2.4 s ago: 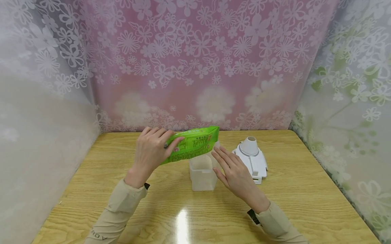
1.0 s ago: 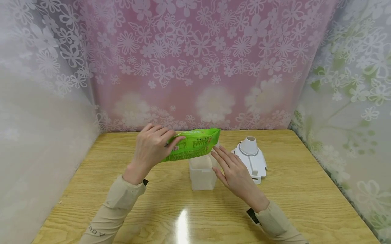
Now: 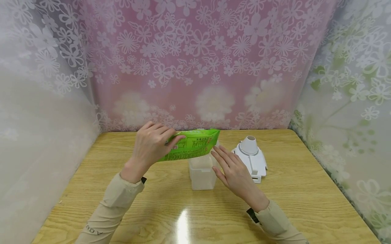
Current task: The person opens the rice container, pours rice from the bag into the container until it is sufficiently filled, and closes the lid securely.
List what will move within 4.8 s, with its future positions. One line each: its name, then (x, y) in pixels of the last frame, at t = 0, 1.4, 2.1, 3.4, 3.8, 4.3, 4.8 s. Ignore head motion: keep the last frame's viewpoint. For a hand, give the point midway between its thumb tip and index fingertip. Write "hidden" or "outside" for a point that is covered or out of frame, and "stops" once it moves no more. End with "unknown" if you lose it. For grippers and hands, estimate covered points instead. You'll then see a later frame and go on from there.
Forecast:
left hand: (183, 136) (185, 135) (186, 134) (186, 132) stops

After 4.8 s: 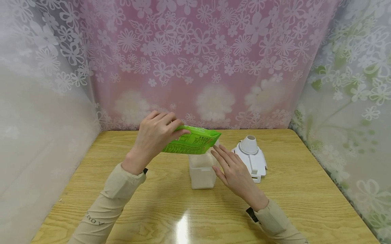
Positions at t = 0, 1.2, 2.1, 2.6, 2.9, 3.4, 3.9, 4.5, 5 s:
green rice bag: (189, 140) (189, 139) (189, 139) (190, 139) (190, 139) (191, 141) (187, 136) (182, 140) (181, 142)
left hand: (188, 129) (189, 128) (190, 129) (192, 129) (191, 130) (192, 133) (187, 127) (179, 132) (174, 139)

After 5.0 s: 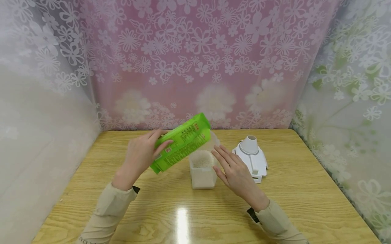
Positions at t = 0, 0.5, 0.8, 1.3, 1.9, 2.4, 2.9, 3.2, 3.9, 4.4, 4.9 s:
green rice bag: (181, 142) (182, 140) (180, 137) (166, 138) (153, 144) (152, 156) (150, 158) stops
left hand: (174, 139) (173, 137) (170, 136) (157, 139) (146, 145) (146, 154) (144, 156) (143, 156) (163, 139) (194, 146) (196, 150)

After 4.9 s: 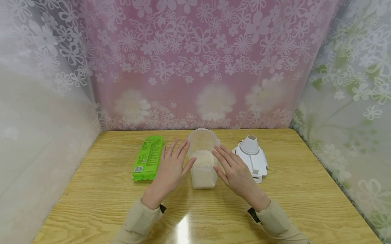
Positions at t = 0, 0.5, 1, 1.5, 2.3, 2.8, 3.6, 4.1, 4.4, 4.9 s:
white container lid with spout: (252, 157) (252, 157) (252, 157) (252, 157) (248, 157) (246, 155) (242, 148) (241, 144) (238, 142) (221, 142)
right hand: (217, 159) (217, 159) (233, 150) (252, 150) (257, 161) (259, 157) (258, 150) (260, 148) (258, 146) (243, 145)

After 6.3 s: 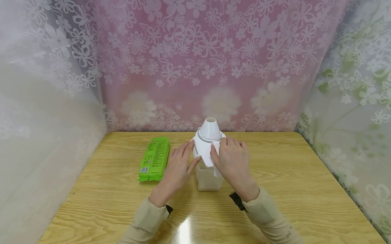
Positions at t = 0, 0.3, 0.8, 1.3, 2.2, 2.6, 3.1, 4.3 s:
left hand: (201, 149) (199, 148) (198, 150) (200, 150) (200, 151) (200, 157) stops
right hand: (222, 148) (218, 150) (217, 151) (214, 153) stops

